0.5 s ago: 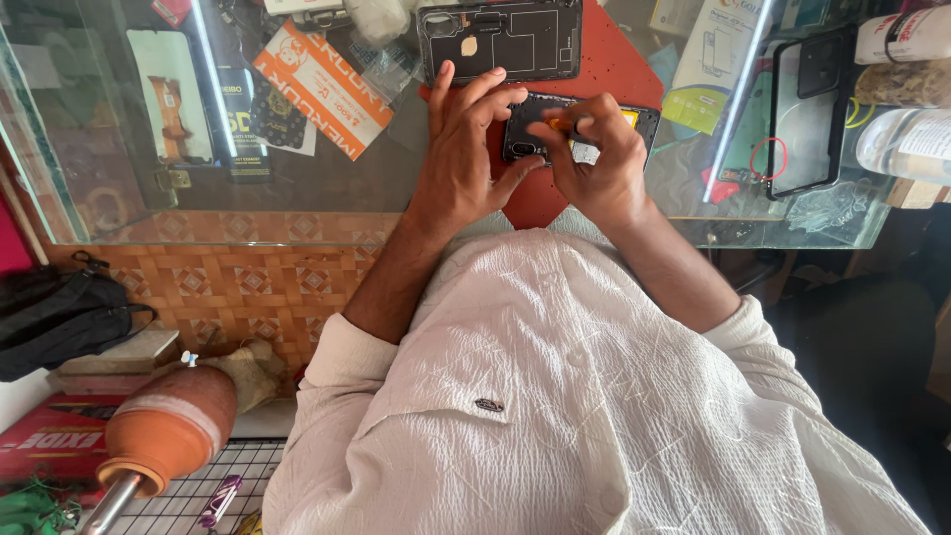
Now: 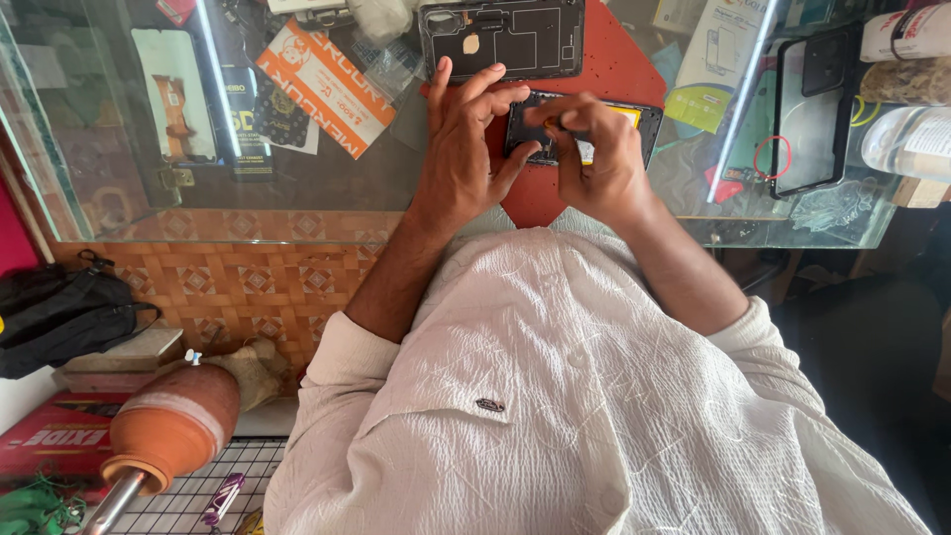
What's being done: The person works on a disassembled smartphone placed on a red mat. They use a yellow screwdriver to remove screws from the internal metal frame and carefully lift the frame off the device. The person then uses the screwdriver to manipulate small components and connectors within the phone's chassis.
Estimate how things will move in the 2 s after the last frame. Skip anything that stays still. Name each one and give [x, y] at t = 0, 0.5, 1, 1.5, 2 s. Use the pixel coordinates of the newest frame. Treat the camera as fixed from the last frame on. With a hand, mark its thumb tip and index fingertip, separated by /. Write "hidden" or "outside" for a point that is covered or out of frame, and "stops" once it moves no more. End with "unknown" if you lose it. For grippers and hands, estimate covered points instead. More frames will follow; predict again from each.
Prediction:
yellow screwdriver: [557, 122] [557, 122] [558, 120] [668, 103] [688, 122]
left hand: [538, 137]/[504, 100] [537, 137]/[503, 105] [532, 132]/[506, 99] [552, 39]/[545, 32] [566, 43]/[557, 39]
right hand: [542, 129]/[580, 114] [541, 130]/[583, 118] [550, 126]/[578, 122] [636, 109]/[718, 107] [659, 124]/[747, 126]

